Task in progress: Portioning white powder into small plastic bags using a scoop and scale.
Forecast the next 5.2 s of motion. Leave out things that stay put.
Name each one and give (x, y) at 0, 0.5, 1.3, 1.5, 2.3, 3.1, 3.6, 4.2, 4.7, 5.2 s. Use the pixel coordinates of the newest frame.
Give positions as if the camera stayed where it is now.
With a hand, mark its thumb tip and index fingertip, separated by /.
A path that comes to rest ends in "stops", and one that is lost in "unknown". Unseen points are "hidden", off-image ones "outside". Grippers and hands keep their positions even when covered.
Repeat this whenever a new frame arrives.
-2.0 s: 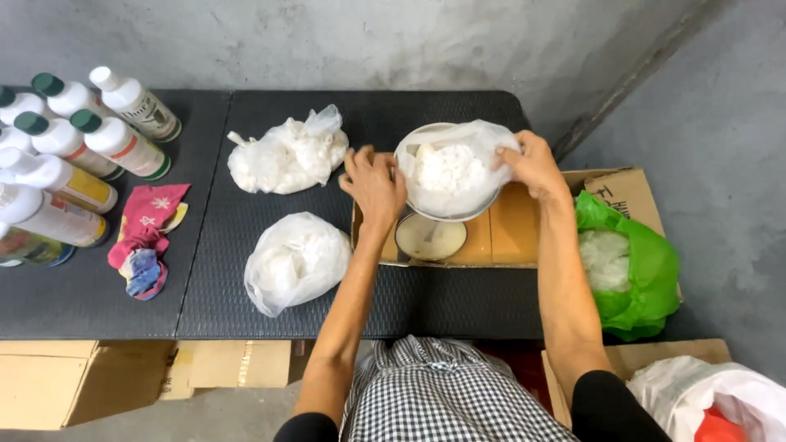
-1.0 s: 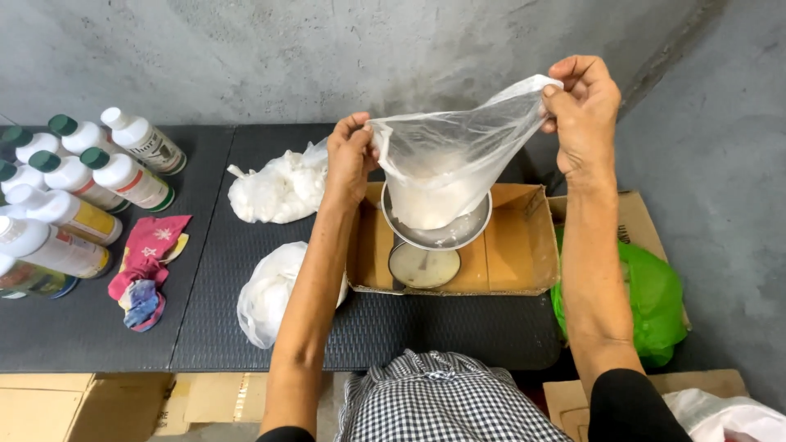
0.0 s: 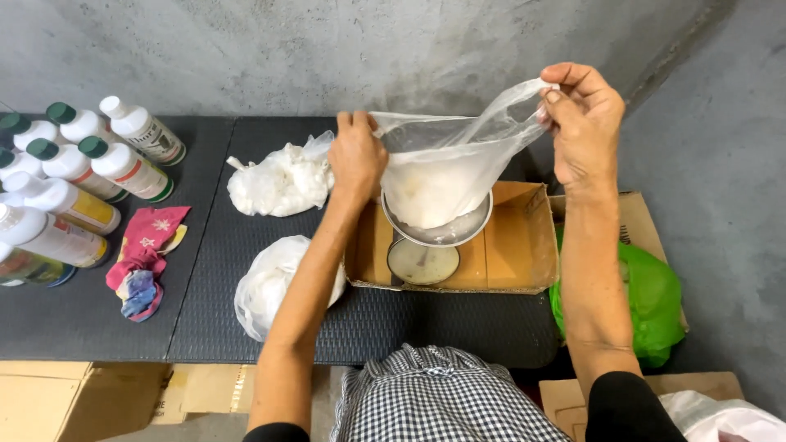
small clear plastic bag of white powder: (440, 178) (436, 174) (443, 170) (445, 170) (404, 174) (409, 193) (432, 192) (429, 183) (430, 195) (432, 203)
left hand: (370, 138)/(368, 122) (392, 59)/(387, 31) (421, 189)/(375, 127) (463, 207)/(414, 130) (411, 167)/(401, 154) (409, 135)/(405, 143) (418, 157)/(428, 160) (421, 173)/(426, 174) (422, 179)/(419, 174) (420, 182)/(410, 174)
right hand: (547, 93)/(548, 76) (486, 91)/(491, 60) (477, 15)/(494, 29) (438, 39)/(451, 35) (580, 115)/(588, 93) (426, 158)/(423, 151) (459, 137)/(463, 110) (431, 179)/(435, 174) (432, 169)/(432, 166) (434, 174)/(425, 169)

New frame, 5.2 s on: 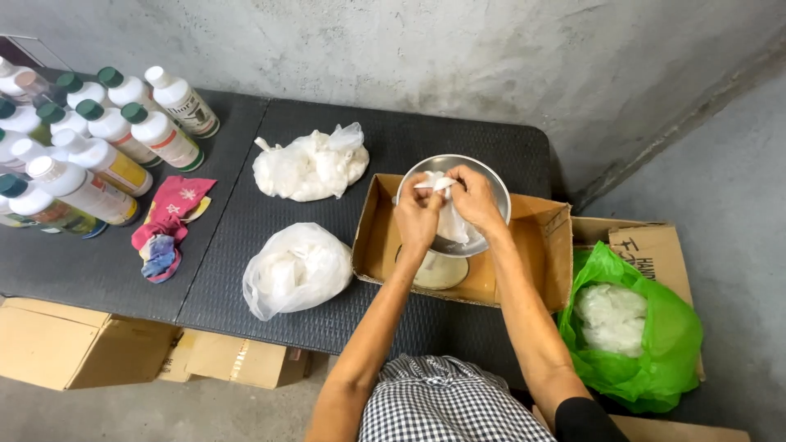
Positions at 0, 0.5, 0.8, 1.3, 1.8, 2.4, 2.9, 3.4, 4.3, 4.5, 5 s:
small clear plastic bag of white powder: (448, 214) (444, 215) (444, 213) (428, 218) (289, 228) (252, 214) (242, 220) stops
small clear plastic bag: hidden hidden hidden hidden hidden hidden hidden hidden (275, 273) (269, 263) (198, 270)
left hand: (438, 191)/(430, 181) (434, 192)/(436, 189) (432, 190)/(435, 184) (423, 201)/(414, 187) (267, 205)/(255, 207) (237, 208)/(226, 201) (268, 286)/(262, 273) (260, 289)/(260, 290) (257, 297)/(260, 296) (228, 291)/(234, 284) (153, 288)/(158, 276)
right hand: (454, 185)/(446, 178) (449, 185)/(450, 178) (447, 193)/(452, 182) (414, 180)/(416, 176) (279, 239)/(274, 202) (288, 278)/(287, 265) (298, 270)/(293, 249) (295, 304)/(288, 277) (291, 269)/(285, 253) (301, 262)/(299, 243) (313, 266)/(311, 262)

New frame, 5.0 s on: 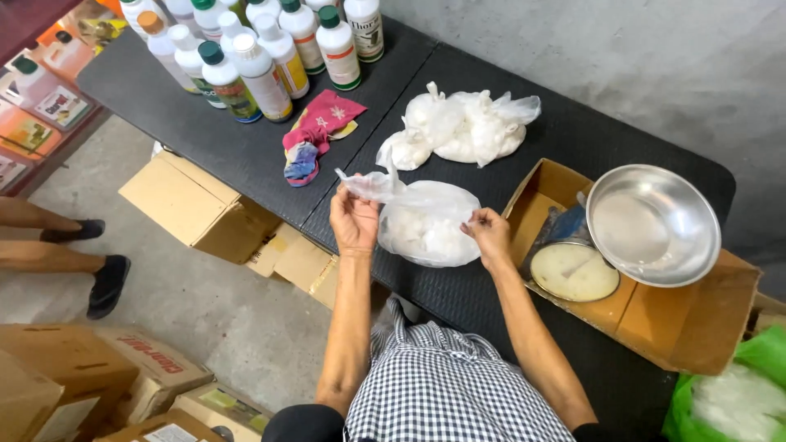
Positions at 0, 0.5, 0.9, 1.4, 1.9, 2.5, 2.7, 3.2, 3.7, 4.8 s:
small clear plastic bag: (383, 188) (445, 199) (433, 213) (430, 227) (432, 220) (429, 214) (421, 216) (431, 201) (408, 208) (673, 241)
left hand: (343, 190)/(350, 180) (405, 209)/(409, 201) (397, 205)/(399, 208) (388, 204)/(399, 204) (399, 213)/(400, 217) (405, 222)/(401, 215) (381, 205)/(381, 195) (406, 209)/(401, 196) (375, 194)/(371, 181) (582, 236)/(618, 212)
right hand: (470, 222)/(472, 218) (464, 205)/(468, 202) (459, 215)/(463, 204) (455, 216)/(452, 213) (469, 193)/(464, 192) (469, 194)/(463, 195) (464, 203)/(459, 201) (458, 196)/(456, 178) (447, 220)/(443, 207) (663, 258)/(712, 219)

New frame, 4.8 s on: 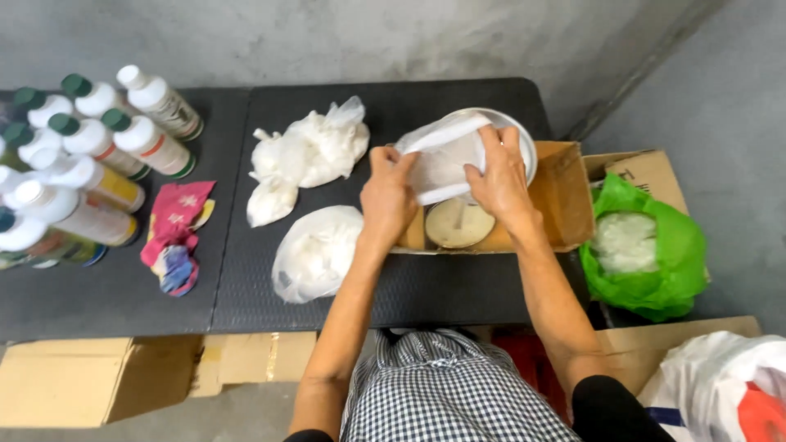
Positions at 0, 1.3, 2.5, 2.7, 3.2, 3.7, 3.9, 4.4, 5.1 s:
small clear plastic bag: (445, 157) (486, 159) (488, 152) stops
red plastic scoop: (761, 415) (761, 415) (772, 401) (758, 396) outside outside outside (753, 436) (752, 426)
white woven sack of powder: (725, 393) (725, 393) (725, 393) (767, 428) outside (781, 425) (765, 410) outside outside
left hand: (405, 188)/(415, 154) (501, 150)/(487, 150) (734, 392)/(717, 363) (749, 392)/(713, 358) (768, 421)/(767, 409) (776, 383)/(782, 375) (745, 360)/(752, 348) (775, 409)/outside (780, 394)/outside
right hand: (466, 170)/(472, 123) (523, 199)/(518, 175) outside outside outside outside outside outside (764, 435)/outside

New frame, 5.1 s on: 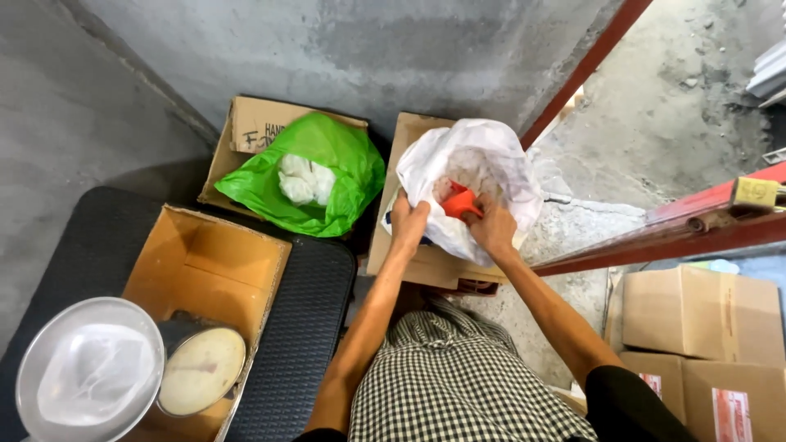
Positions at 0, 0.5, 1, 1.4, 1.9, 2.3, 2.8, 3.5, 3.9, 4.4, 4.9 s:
small clear plastic bag: (95, 372) (95, 372) (95, 372) (95, 372) (95, 372) (95, 372) (95, 372) (104, 385) (95, 393) (94, 401) (101, 395)
red plastic scoop: (461, 203) (466, 195) (487, 195) (479, 191) (461, 200) (310, 279) outside outside outside outside outside
white woven sack of powder: (467, 188) (471, 183) (449, 170) (452, 182) (445, 188) stops
left hand: (424, 203)/(420, 184) (428, 195)/(419, 176) (391, 153)/(379, 148) (395, 180)/(384, 176) (371, 211)/(345, 202) (241, 333)/(238, 317) outside (52, 432)/(47, 427) (38, 437)/(44, 430) (23, 440)/(27, 428) (40, 429)/(42, 418)
right hand: (461, 212)/(474, 205) (468, 204)/(483, 198) (496, 211)/(511, 210) (491, 209)/(506, 208) (484, 209)/(497, 203) (361, 255)/(366, 242) (161, 371)/(158, 355) (70, 409)/(41, 406) (37, 424)/(31, 426) (30, 437)/outside (39, 421)/(19, 427)

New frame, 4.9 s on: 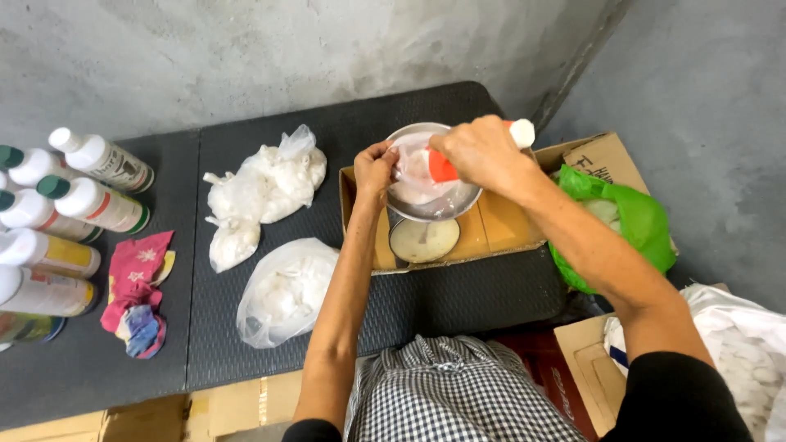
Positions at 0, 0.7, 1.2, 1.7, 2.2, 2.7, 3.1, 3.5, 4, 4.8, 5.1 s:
small clear plastic bag: (418, 171) (446, 160) stops
red plastic scoop: (442, 163) (530, 183) (751, 368) (769, 425) (763, 390) (760, 390) (770, 383) (753, 380) (765, 395) outside (775, 427)
white woven sack of powder: (733, 356) (733, 356) (733, 356) (733, 356) (758, 385) (766, 390) (777, 393) (766, 390) (756, 388) (765, 389) (753, 383)
left hand: (395, 149)/(398, 145) (421, 151)/(409, 127) (546, 222)/(556, 208) (677, 342)/(663, 320) (722, 376)/(702, 320) (730, 379)/(721, 325) (745, 383)/(749, 339) (730, 380)/(727, 334) (719, 372)/(713, 330) (726, 374)/(717, 342) (716, 354)/(703, 329)
right hand: (453, 154)/(447, 145) (556, 208)/(576, 199) (772, 405)/outside outside (778, 407)/outside (769, 410)/outside (778, 397)/outside (755, 390)/(775, 388) (769, 408)/outside outside outside

